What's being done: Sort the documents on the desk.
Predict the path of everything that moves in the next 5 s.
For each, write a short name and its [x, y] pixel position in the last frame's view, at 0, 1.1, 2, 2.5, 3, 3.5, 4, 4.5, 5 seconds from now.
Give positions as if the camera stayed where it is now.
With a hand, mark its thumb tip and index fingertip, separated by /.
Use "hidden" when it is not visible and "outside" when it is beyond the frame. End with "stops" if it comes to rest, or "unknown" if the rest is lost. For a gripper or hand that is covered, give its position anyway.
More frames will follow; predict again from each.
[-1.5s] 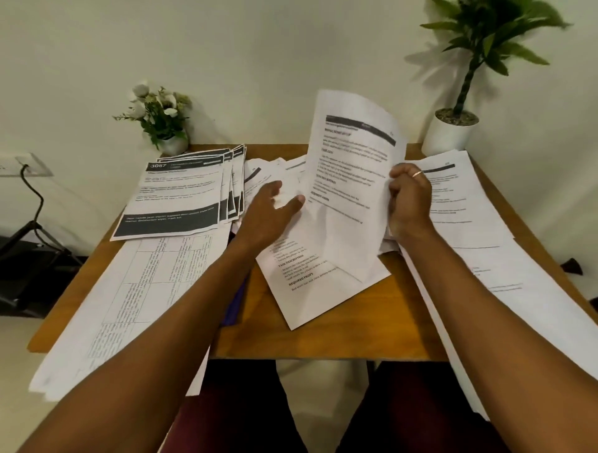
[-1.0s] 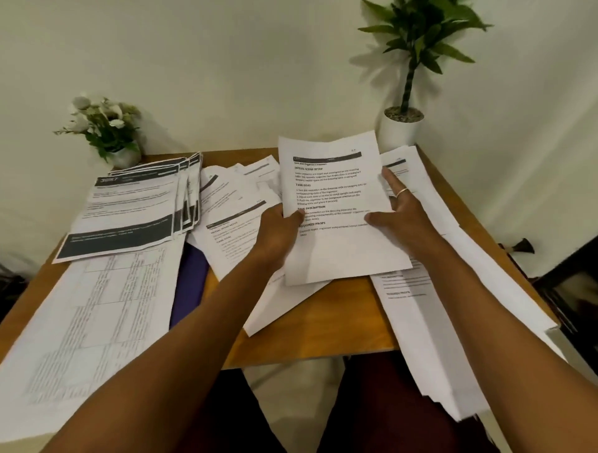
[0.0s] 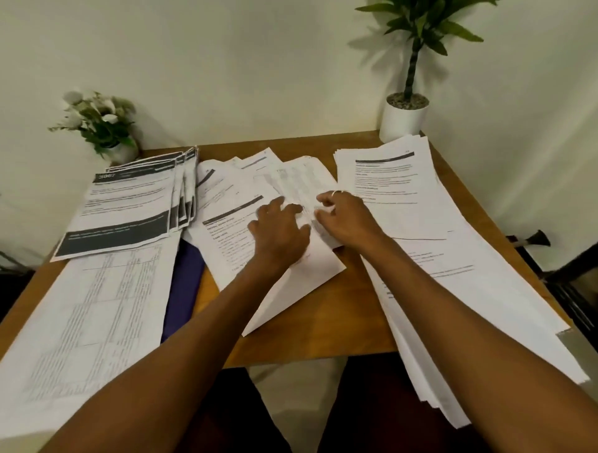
printed sheet with dark header stripe: [262, 248] [369, 191] [388, 191] stops
sheet with printed table: [301, 187] [301, 187] [301, 187] [281, 205] [248, 213] [242, 224] [129, 296] [94, 336] [72, 334]
sheet with printed table: hidden hidden hidden hidden [279, 200] [279, 200] [279, 200] [279, 200] [272, 219]
left hand: [309, 222]/[298, 205] [331, 199]/[320, 177] [302, 202]/[297, 190] [253, 229]/[252, 220] [247, 208]/[250, 214] [205, 227]/[215, 225] [95, 277]/[88, 260] [72, 318]/[43, 283] [256, 262]/[253, 248]
right hand: [313, 210]/[317, 193] [401, 189]/[421, 177] [341, 213]/[343, 207] [278, 250]/[289, 255] [257, 231]/[261, 232] [284, 222]/[299, 196] [188, 277]/[183, 260] [194, 276]/[192, 267] [282, 250]/[291, 258]

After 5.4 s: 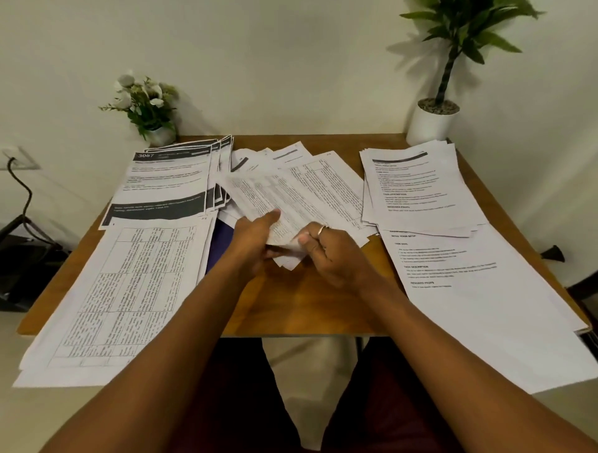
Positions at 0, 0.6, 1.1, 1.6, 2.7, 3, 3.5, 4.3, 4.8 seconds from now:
sheet with printed table: [280, 205] [245, 232] [117, 296] [112, 302] [131, 292] [131, 292] [131, 292] hidden hidden
sheet with printed table: [332, 191] [332, 191] [332, 191] [332, 191] [273, 205] [289, 218] [212, 238] [145, 297] [127, 295]
left hand: [279, 209]/[276, 213] [224, 222]/[222, 214] [107, 276]/[89, 256] [201, 253]/[189, 226] [276, 208]/[275, 208] [264, 233]/[265, 214] [161, 226]/[161, 220] [114, 284]/[102, 247] [224, 258]/[223, 239]
right hand: [301, 234]/[299, 240] [298, 222]/[301, 214] [180, 277]/[178, 268] [291, 244]/[300, 223] [293, 252]/[290, 238] [316, 221]/[337, 193] [254, 228]/[248, 222] [208, 253]/[217, 239] [260, 237]/[272, 207]

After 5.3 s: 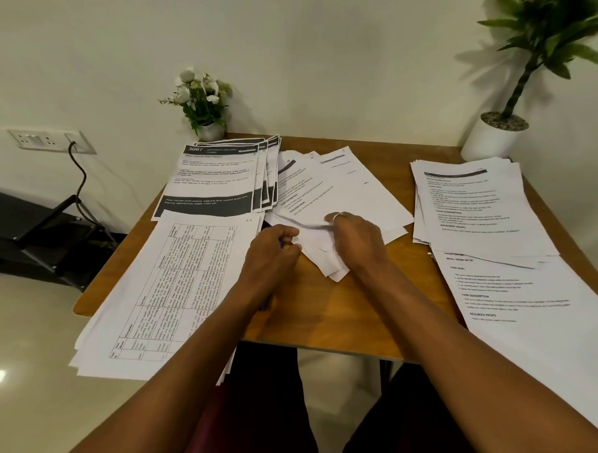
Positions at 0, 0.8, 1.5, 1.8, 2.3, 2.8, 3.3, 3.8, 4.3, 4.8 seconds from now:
printed sheet with dark header stripe: [313, 194] [348, 240] [355, 245] [422, 215] [481, 207] stops
printed sheet with dark header stripe: hidden [316, 195] [316, 195] [316, 195] [316, 195] [316, 195] [316, 190] [364, 233] [365, 243] [371, 243]
left hand: [295, 243]/[296, 231] [307, 267]/[317, 242] [312, 263]/[318, 244] [383, 216]/[383, 209] [452, 240]/[431, 219] [353, 227]/[335, 209] [319, 223]/[326, 224] [307, 282]/[345, 283] [326, 232]/[309, 216] [327, 236]/[317, 221]
right hand: [336, 227]/[330, 211] [376, 240]/[396, 212] [395, 243]/[390, 226] [471, 213]/[467, 195] [483, 213]/[490, 199] [414, 210]/[409, 208] [356, 200]/[365, 208] [388, 236]/[396, 223] [402, 243]/[394, 229] [407, 236]/[397, 220]

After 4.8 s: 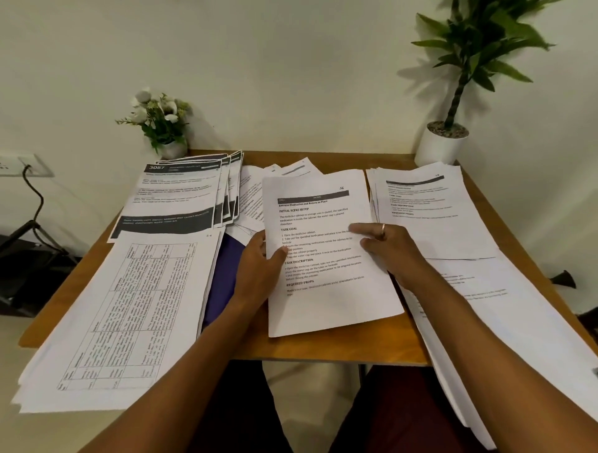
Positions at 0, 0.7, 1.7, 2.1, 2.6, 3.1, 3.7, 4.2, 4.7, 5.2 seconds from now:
printed sheet with dark header stripe: [325, 250] [433, 213] [430, 213] [430, 213] [430, 213] [430, 213] hidden hidden hidden hidden
printed sheet with dark header stripe: [254, 196] [254, 196] [277, 198] [322, 234] [327, 227] [385, 225] [426, 210] [427, 209] [423, 206] [423, 206]
printed sheet with grey header stripe: [301, 169] [301, 169] [301, 169] [301, 169] [301, 169] [301, 169] [301, 169] [301, 169] [299, 209] [304, 211]
left hand: [285, 246]/[276, 233] [396, 223]/[391, 207] [272, 226]/[278, 216] [289, 284]/[307, 271] [268, 250]/[278, 238] [347, 232]/[345, 213] [405, 232]/[389, 212] [330, 240]/[312, 214] [319, 254]/[298, 233] [317, 254]/[297, 234]
right hand: [362, 241]/[350, 227] [417, 215]/[423, 200] [323, 223]/[328, 212] [373, 212]/[372, 222] [369, 240]/[358, 221] [425, 234]/[422, 211] [418, 222]/[423, 209] [393, 220]/[395, 210] [324, 210]/[344, 187] [331, 200]/[344, 183]

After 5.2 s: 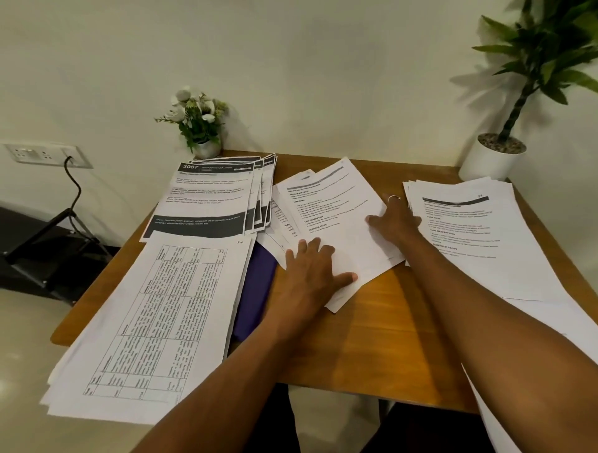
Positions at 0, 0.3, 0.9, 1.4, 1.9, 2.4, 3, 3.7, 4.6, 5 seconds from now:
printed sheet with grey header stripe: [341, 224] [337, 223] [367, 162] [477, 322] [587, 395] [565, 377] [517, 302] [517, 302] hidden hidden
printed sheet with grey header stripe: hidden hidden [356, 250] [356, 250] [356, 250] [356, 250] [334, 230] [338, 215] [492, 308] [545, 370]
left hand: [353, 272]/[330, 247] [354, 272]/[332, 246] [326, 234]/[294, 215] [391, 280]/[394, 272] [485, 351]/[463, 354] [401, 287]/[381, 306] [339, 275]/[319, 258] [341, 276]/[313, 244] [431, 311]/[429, 301] [494, 355]/[482, 356]
right hand: [368, 213]/[383, 196] [370, 207]/[373, 201] [401, 181]/[401, 169] [476, 271]/[496, 230] [531, 321]/[525, 292] [466, 297]/[463, 280] [348, 220]/[373, 197] [368, 182]/[372, 184] [494, 268]/[526, 222] [460, 285]/[472, 258]

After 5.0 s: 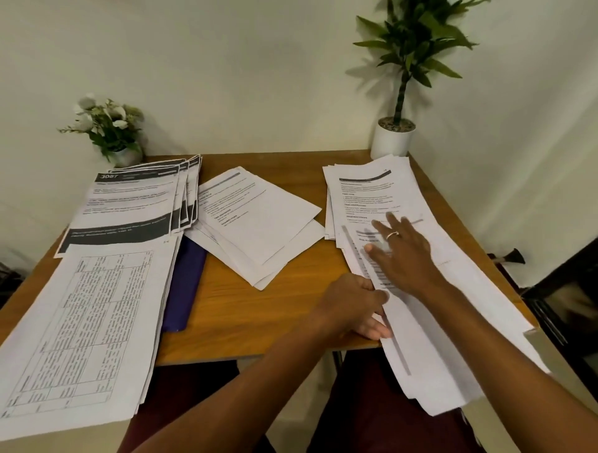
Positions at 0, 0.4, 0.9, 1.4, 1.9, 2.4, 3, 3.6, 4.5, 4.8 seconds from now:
printed sheet with grey header stripe: [416, 294] [424, 289] [405, 254] [405, 254] hidden hidden hidden hidden hidden hidden
printed sheet with grey header stripe: [252, 215] [252, 215] [235, 219] [238, 206] [320, 219] [433, 301] [425, 278] [425, 278] hidden hidden
printed sheet with grey header stripe: hidden hidden hidden hidden [253, 224] [253, 224] [260, 229] [269, 229] [355, 237] [409, 280]
left hand: [389, 295]/[384, 299] [280, 252]/[278, 248] [264, 267]/[244, 246] [265, 266]/[243, 244] [295, 244]/[283, 228] [389, 291]/[375, 268] [271, 268]/[243, 246] [270, 270]/[243, 246] [269, 267]/[244, 250] [273, 272]/[261, 252]
right hand: [364, 245]/[374, 222] [337, 236]/[339, 226] [270, 209]/[292, 189] [282, 191]/[298, 183] [371, 227]/[378, 206] [388, 250]/[403, 224] [293, 234]/[298, 214] [273, 222]/[297, 197] [382, 211]/[383, 192] [442, 248]/[431, 235]

